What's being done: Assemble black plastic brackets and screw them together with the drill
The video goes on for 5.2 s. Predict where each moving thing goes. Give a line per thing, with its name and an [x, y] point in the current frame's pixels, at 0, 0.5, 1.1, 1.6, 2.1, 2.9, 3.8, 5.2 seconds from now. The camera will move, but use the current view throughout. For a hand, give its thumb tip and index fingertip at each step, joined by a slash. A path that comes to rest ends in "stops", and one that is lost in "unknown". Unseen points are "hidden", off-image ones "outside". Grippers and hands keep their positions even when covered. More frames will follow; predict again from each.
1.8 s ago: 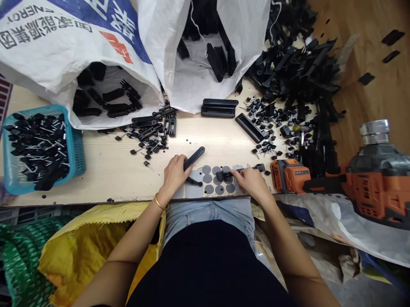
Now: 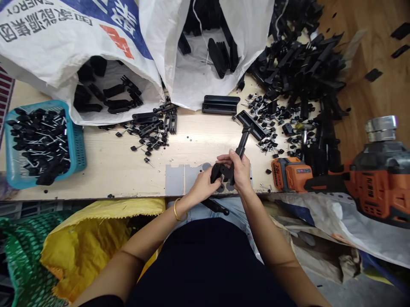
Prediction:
black channel bracket with hinged ball arm: [215, 177] [219, 184] [223, 189] [225, 187] [224, 187] [222, 188] [214, 167] [205, 165]
black forked arm: [241, 148] [240, 154] [242, 158] [248, 157] [245, 153] [247, 159] [238, 168] [237, 164]
left hand: [219, 179]/[221, 173] [217, 190]/[218, 178] [219, 197]/[221, 185] [221, 197]/[228, 186] [221, 197]/[226, 183] [218, 197]/[226, 185] [214, 169]/[220, 158] [163, 137]/[165, 131]
right hand: [230, 147]/[225, 155] [228, 155]/[223, 170] [232, 162]/[231, 175] [239, 157]/[237, 171] [237, 155]/[236, 170] [239, 160]/[236, 175] [236, 121]/[234, 116] [232, 159]/[236, 156]

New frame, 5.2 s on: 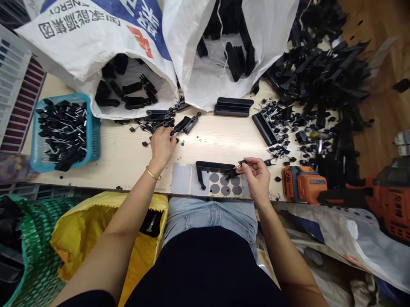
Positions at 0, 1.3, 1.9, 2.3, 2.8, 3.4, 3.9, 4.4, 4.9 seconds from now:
black channel bracket with hinged ball arm: [213, 166] [213, 166] [214, 165] [215, 163] [214, 161] [214, 162] [215, 163] [223, 164] [229, 180]
black forked arm: [247, 169] [251, 167] [249, 169] [251, 171] [252, 170] [251, 170] [252, 170] [254, 164] [265, 160]
small black-headed screw: hidden hidden hidden [190, 149] [194, 150] [198, 156] [198, 157] hidden hidden
left hand: [174, 136]/[176, 130] [172, 133]/[175, 135] [175, 139]/[180, 136] [192, 151]/[189, 147] [198, 154]/[195, 150] [200, 158]/[198, 155] [199, 160]/[198, 158] [213, 166]/[217, 160] [234, 193]/[231, 186]
right hand: [242, 163]/[246, 160] [235, 172]/[231, 165] [234, 177]/[234, 165] [234, 176]/[234, 165] [233, 175]/[234, 164] [234, 176]/[233, 164] [233, 175]/[233, 162] [238, 173]/[241, 160] [256, 153]/[248, 168]

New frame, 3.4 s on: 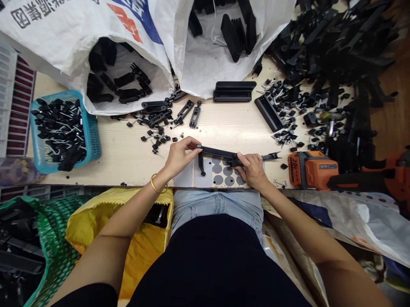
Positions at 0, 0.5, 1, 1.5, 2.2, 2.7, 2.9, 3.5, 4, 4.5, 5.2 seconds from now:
black channel bracket with hinged ball arm: [217, 153] [217, 153] [226, 153] [232, 169] [222, 182] [219, 183] [221, 178] [218, 158] [225, 193] [229, 161] [229, 127]
black forked arm: [256, 159] [257, 159] [259, 151] [271, 146] [259, 143] [258, 147] [258, 143] [252, 149] [239, 195] [244, 157] [233, 120]
black plastic channel piece: [268, 113] [268, 113] [268, 113] [268, 113] [268, 113] [268, 113] [268, 113] [268, 113] [268, 113] [268, 113] [263, 154]
short black ball-end link: [195, 114] [195, 114] [195, 114] [195, 114] [195, 114] [195, 114] [195, 114] [195, 114] [195, 114] [195, 114] [189, 134]
left hand: [201, 149]/[199, 146] [200, 151]/[200, 149] [216, 157]/[219, 150] [238, 183]/[235, 176] [227, 165]/[236, 177] [230, 166]/[237, 162] [231, 168]/[237, 159] [219, 164]/[227, 150] [234, 214]/[235, 203] [246, 168]/[247, 141] [212, 114]/[211, 103]
right hand: [237, 166]/[236, 153] [237, 165]/[236, 151] [243, 163]/[245, 148] [261, 139]/[252, 156] [245, 145]/[237, 160] [244, 148]/[234, 163] [249, 142]/[240, 158] [261, 157]/[270, 145] [242, 216]/[244, 221] [247, 137]/[242, 135] [266, 160]/[271, 152]

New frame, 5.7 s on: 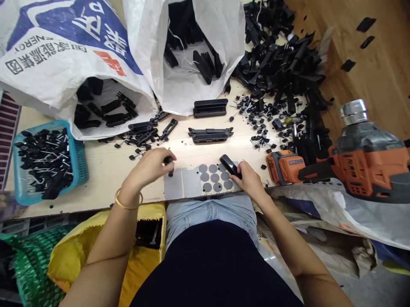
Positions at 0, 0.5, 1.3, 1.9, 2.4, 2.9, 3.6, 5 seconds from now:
black plastic channel piece: [231, 166] [234, 152] [218, 170] [212, 163] [211, 162] [212, 164] [215, 166] [211, 169]
short black ball-end link: [170, 165] [200, 168] [200, 166] [200, 164] [203, 162] [202, 162] [204, 162] hidden
left hand: [176, 161]/[178, 159] [202, 169]/[202, 161] [203, 166]/[203, 161] [203, 163]/[203, 158] [205, 161]/[208, 155] [207, 160]/[207, 160] [207, 162]/[209, 157] [205, 172]/[211, 162]
right hand: [233, 175]/[238, 172] [231, 155]/[236, 144] [221, 180]/[225, 179] [208, 166]/[204, 154] [209, 165]/[205, 152] [211, 165]/[206, 151] [214, 163]/[210, 151] [254, 141]/[255, 131]

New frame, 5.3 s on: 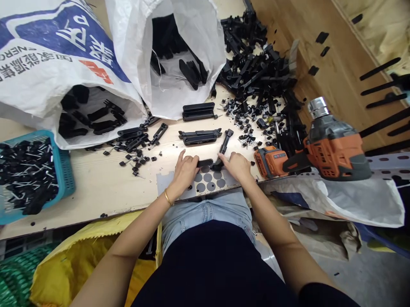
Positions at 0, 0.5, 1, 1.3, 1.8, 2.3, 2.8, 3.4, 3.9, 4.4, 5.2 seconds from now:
black plastic channel piece: [202, 164] [205, 167] [204, 181] [206, 188] [210, 189] [211, 185] [197, 166] stops
short black ball-end link: hidden [203, 192] [210, 213] [209, 223] [217, 226] [212, 218] [187, 184] [184, 178] stops
black forked arm: [224, 148] [234, 155] [223, 152] [218, 157] [224, 160] [227, 156] [225, 162] [223, 162] [223, 162] [226, 158] [227, 161]
small black-headed screw: hidden hidden hidden hidden hidden hidden hidden [247, 114] [218, 152] hidden hidden
left hand: [197, 166]/[200, 163] [209, 170]/[208, 167] [214, 183]/[211, 182] [209, 192]/[210, 185] [209, 196]/[209, 189] [208, 189]/[210, 183] [203, 169]/[207, 160] [160, 145]/[164, 142] [157, 144]/[160, 141] [176, 158]/[171, 156] [177, 168]/[179, 165]
right hand: [221, 151]/[231, 157] [232, 154]/[238, 163] [215, 161]/[209, 165] [211, 162]/[214, 174] [215, 165]/[217, 178] [217, 159]/[218, 172] [237, 150]/[237, 153] [247, 116]/[247, 114] [220, 149]/[223, 146] [211, 161]/[211, 160] [212, 171]/[208, 159]

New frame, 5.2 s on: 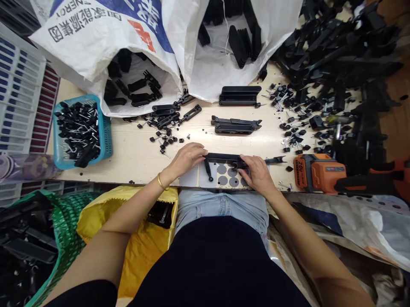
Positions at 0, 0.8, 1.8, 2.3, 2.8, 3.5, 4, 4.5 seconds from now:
black channel bracket with hinged ball arm: [234, 129] [234, 129] [234, 129] [234, 129] [240, 113] [234, 109] stops
black forked arm: [238, 122] [238, 122] [238, 122] [238, 122] [243, 107] [237, 103] stops
black plastic channel piece: [223, 158] [223, 156] [244, 199] [232, 149] [240, 127] [232, 125] stops
black forked arm: [261, 162] [263, 163] [268, 199] [239, 145] [245, 120] [236, 118] stops
black plastic channel piece: [238, 101] [238, 101] [238, 101] [238, 100] [287, 91] [250, 166] [253, 164] [240, 159]
short black ball-end link: [191, 113] [191, 113] [191, 113] [191, 113] [191, 113] [196, 111] [227, 158] [232, 155]
left hand: [204, 157]/[206, 154] [202, 161]/[214, 152] [267, 235]/[265, 183] [242, 157]/[252, 142] [251, 136]/[262, 119] [198, 112]/[196, 104] [230, 159]/[228, 154] [232, 158]/[230, 153]
right hand: [240, 168]/[239, 155] [241, 166]/[239, 153] [276, 191]/[243, 190] [247, 102]/[243, 100] [287, 104]/[288, 102] [261, 151]/[269, 161] [242, 161]/[252, 153] [238, 163]/[238, 154]

